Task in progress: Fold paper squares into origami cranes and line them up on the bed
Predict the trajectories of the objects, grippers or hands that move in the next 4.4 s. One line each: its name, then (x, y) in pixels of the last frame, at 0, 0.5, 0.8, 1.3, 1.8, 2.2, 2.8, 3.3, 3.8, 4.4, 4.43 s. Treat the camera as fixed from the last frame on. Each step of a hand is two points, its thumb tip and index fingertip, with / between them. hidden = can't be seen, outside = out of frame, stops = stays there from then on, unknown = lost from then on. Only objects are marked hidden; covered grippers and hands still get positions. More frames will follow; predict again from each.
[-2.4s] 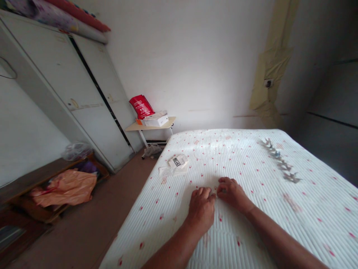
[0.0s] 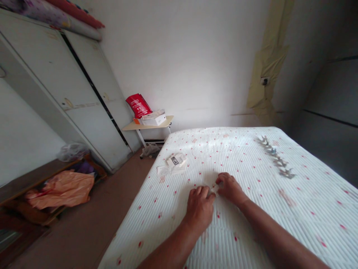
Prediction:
left hand: (212, 202)/(216, 198) (212, 202)/(215, 198) (212, 201)/(215, 198) (212, 201)/(216, 198) (216, 195)/(216, 193) (211, 194)/(218, 192) (212, 196)/(217, 193) (214, 198)/(218, 196) (213, 197)/(217, 196) (212, 200)/(216, 196) (212, 200)/(216, 196)
right hand: (223, 190)/(217, 184) (225, 188)/(217, 180) (224, 190)/(216, 182) (226, 190)/(215, 185) (225, 188)/(220, 192) (228, 189)/(216, 184) (220, 191)/(217, 194) (222, 192)/(220, 195) stops

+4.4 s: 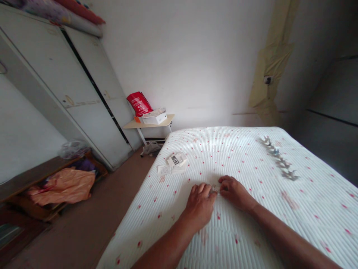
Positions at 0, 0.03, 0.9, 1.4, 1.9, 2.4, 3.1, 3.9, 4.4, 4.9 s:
left hand: (213, 201)/(217, 196) (213, 201)/(217, 196) (217, 195)/(217, 195) stops
right hand: (224, 190)/(221, 194) (225, 190)/(221, 194) (224, 191)/(221, 195) (223, 190)/(221, 194) (222, 187)/(220, 192) (222, 188)/(221, 191) (223, 189)/(223, 189) stops

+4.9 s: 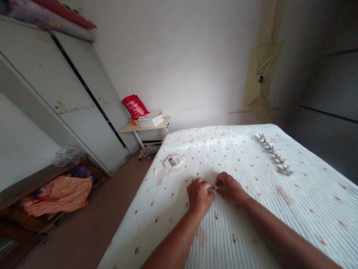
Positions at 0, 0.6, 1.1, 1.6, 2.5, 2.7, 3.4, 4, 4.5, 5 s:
left hand: (212, 193)/(214, 189) (210, 192)/(214, 189) (210, 194)/(214, 189) (210, 194)/(214, 189) (210, 194)/(212, 186) (210, 194)/(212, 187) (207, 187)/(211, 186) (209, 192)/(212, 194) (211, 196)/(213, 198) (210, 193)/(212, 196)
right hand: (221, 188)/(218, 187) (221, 188)/(218, 187) (220, 188)/(218, 186) (222, 188)/(218, 184) (223, 193)/(213, 186) (220, 194)/(214, 187) (216, 186)/(216, 188) (216, 192)/(217, 196) (217, 196)/(217, 199) (221, 191)/(219, 196)

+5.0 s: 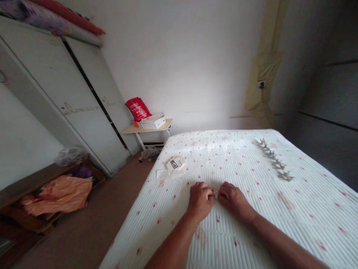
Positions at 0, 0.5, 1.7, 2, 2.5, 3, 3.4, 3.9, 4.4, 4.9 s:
left hand: (212, 196)/(214, 199) (211, 196)/(212, 198) (210, 197)/(212, 196) (210, 197)/(212, 196) (210, 197)/(212, 195) (210, 197)/(212, 196) (212, 200)/(216, 196) (209, 197)/(215, 198) (211, 204)/(213, 201) (208, 201)/(212, 203)
right hand: (222, 194)/(220, 200) (223, 194)/(219, 198) (225, 196)/(220, 193) (224, 195)/(219, 193) (225, 197)/(219, 193) (224, 196)/(219, 193) (230, 200)/(215, 192) (228, 199)/(213, 195) (224, 201)/(213, 196) (219, 201)/(216, 204)

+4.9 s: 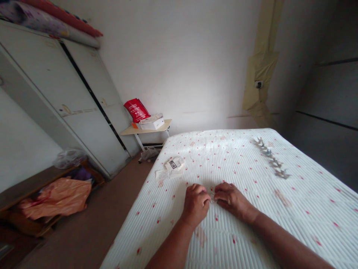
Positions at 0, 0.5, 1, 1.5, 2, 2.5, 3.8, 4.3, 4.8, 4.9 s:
left hand: (207, 200)/(211, 202) (208, 206)/(212, 207) (207, 206)/(212, 207) (208, 207)/(212, 206) (208, 207)/(213, 207) (211, 211)/(214, 210) (211, 212)/(215, 209) (211, 212)/(215, 210) (213, 205)/(212, 209) (212, 203)/(211, 207)
right hand: (218, 200)/(215, 203) (217, 201)/(217, 205) (218, 197)/(217, 202) (217, 197)/(216, 201) (217, 196)/(217, 200) (217, 197)/(216, 199) (225, 195)/(218, 193) (222, 196)/(216, 192) (220, 196)/(207, 195) (220, 196)/(208, 196)

